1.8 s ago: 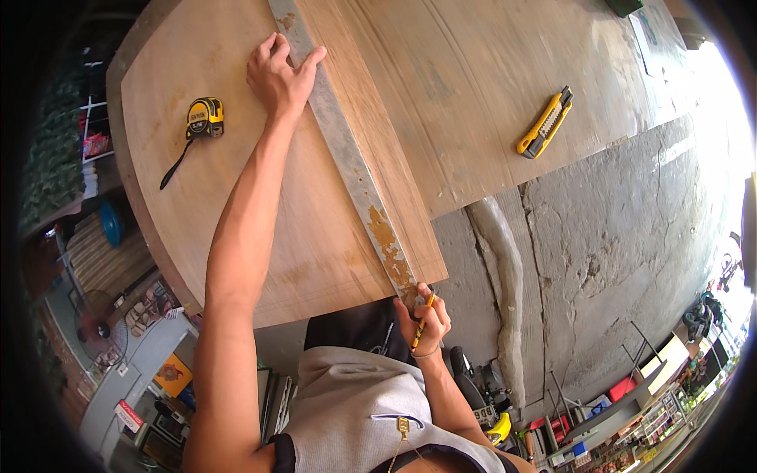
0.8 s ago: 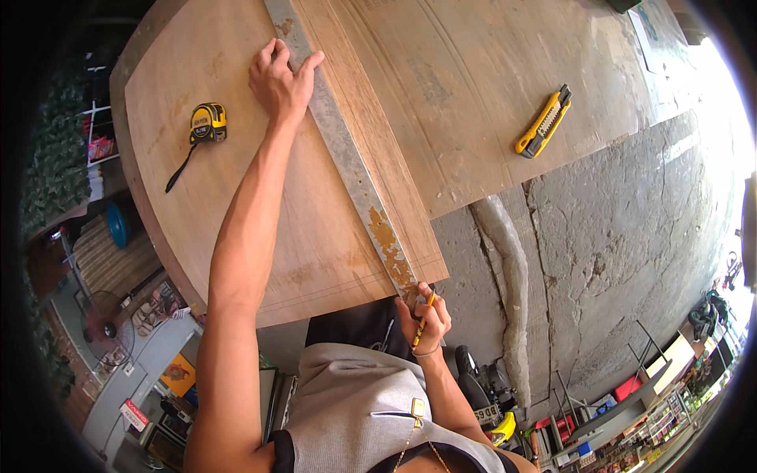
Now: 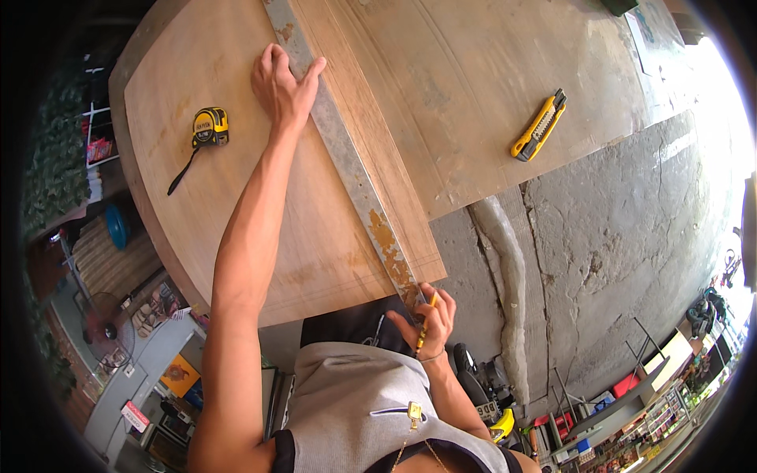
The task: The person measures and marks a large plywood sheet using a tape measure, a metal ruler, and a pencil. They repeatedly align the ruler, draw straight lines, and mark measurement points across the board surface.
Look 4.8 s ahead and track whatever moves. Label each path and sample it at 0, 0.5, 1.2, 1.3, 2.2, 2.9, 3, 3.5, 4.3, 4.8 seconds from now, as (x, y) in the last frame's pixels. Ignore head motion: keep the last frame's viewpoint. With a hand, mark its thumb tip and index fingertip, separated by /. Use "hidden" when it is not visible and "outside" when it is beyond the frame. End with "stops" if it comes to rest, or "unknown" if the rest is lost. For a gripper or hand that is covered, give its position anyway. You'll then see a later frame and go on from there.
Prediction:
long metal ruler with worn paint: (335, 135) (348, 135) (345, 86) (347, 84) (365, 150) (349, 81) (348, 78) (354, 99) (359, 140) (485, 84)
yellow pencil: (426, 322) (451, 113) outside outside (456, 342) outside outside outside (428, 309) (533, 233)
yellow and black tape measure: (211, 127) (211, 127) (211, 127) (211, 127) (211, 127) (211, 127) (211, 127) (211, 127) (211, 127) (230, 130)
left hand: (323, 59)/(275, 46) (327, 123)/(302, 59) (338, 130)/(316, 69) (338, 132)/(316, 69) (329, 124)/(306, 61) (341, 129)/(315, 70) (341, 131)/(315, 72) (337, 132)/(311, 74) (328, 112)/(306, 68) (266, 135)/(250, 104)
right hand: (394, 312)/(421, 310) (429, 94)/(436, 106) outside outside (446, 338)/(449, 339) outside outside outside (407, 310)/(423, 314) (508, 233)/(524, 247)

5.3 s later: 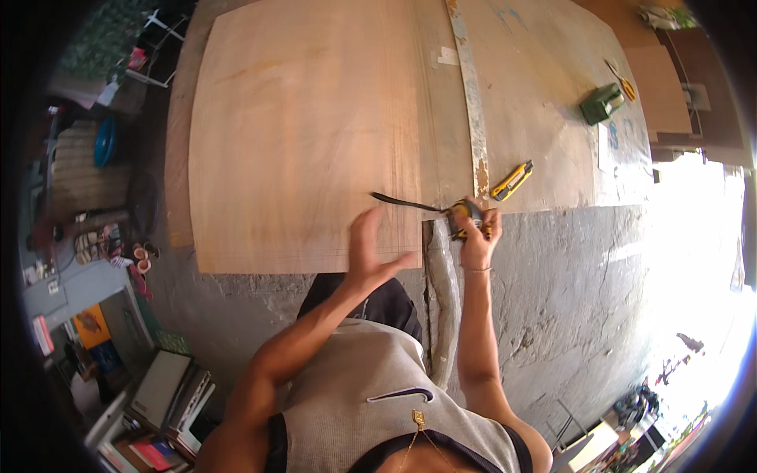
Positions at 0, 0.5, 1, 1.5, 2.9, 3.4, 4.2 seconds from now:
yellow pencil: (487, 225) (482, 157) (464, 128) (293, 181) (429, 40) (430, 37) (414, 41)
yellow and black tape measure: (466, 218) (459, 161) (419, 127) (261, 190) (292, 24) (304, 19) (310, 20)
large plywood sheet: (307, 130) (288, 148) (287, 182) (304, 155) stops
left hand: (404, 249)/(384, 218) (258, 283)/(269, 267) (154, 284)/(165, 284) (264, 199)/(272, 143) (306, 50)/(265, 51) (311, 46)/(271, 36) (305, 49)/(266, 47)
right hand: (460, 214)/(482, 218) (450, 168)/(471, 161) (431, 148)/(447, 130) (292, 218)/(299, 192) (408, 46)/(420, 46) (408, 44)/(424, 44) (400, 40)/(408, 39)

